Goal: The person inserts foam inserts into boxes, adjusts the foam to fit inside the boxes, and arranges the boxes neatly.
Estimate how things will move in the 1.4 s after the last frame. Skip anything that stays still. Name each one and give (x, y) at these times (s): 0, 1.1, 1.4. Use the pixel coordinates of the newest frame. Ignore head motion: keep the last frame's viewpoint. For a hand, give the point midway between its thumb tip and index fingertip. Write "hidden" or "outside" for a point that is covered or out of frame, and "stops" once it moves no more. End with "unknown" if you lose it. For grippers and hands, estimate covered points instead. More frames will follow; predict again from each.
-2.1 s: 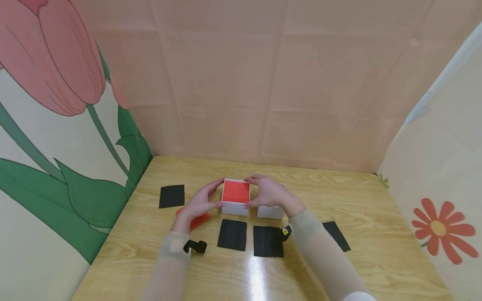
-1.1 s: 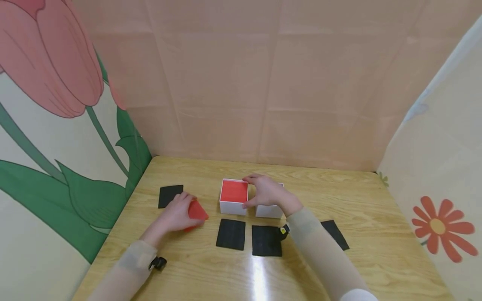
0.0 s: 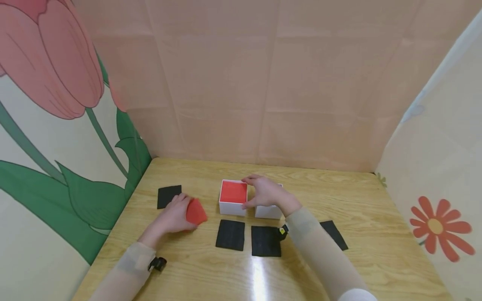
red foam square: (195, 212) (226, 194) (228, 193)
left hand: (204, 212) (237, 194) (239, 194)

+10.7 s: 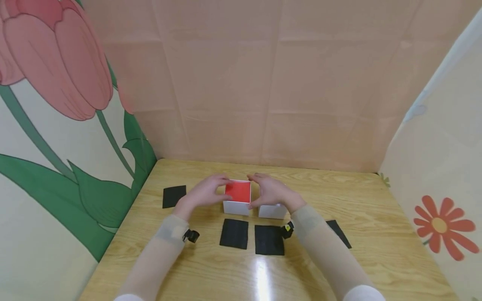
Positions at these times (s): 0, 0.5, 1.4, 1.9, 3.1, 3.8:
left hand: (241, 191) (215, 186) (188, 197) (186, 196) (185, 198) (190, 195)
right hand: (256, 192) (278, 185) (291, 195) stops

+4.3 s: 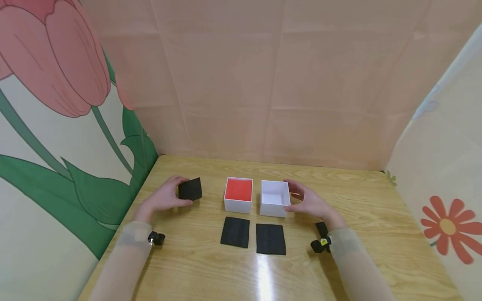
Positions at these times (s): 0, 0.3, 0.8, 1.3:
black foam square: (190, 190) (198, 187) (218, 185) (245, 192)
left hand: (199, 191) (207, 188) (227, 186) (254, 193)

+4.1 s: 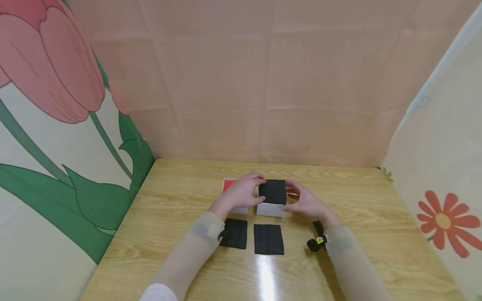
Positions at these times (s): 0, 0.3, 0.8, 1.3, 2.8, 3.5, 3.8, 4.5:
left hand: (276, 190) (289, 190) (293, 193) (290, 194) (281, 196) (277, 196) (291, 194) (294, 197)

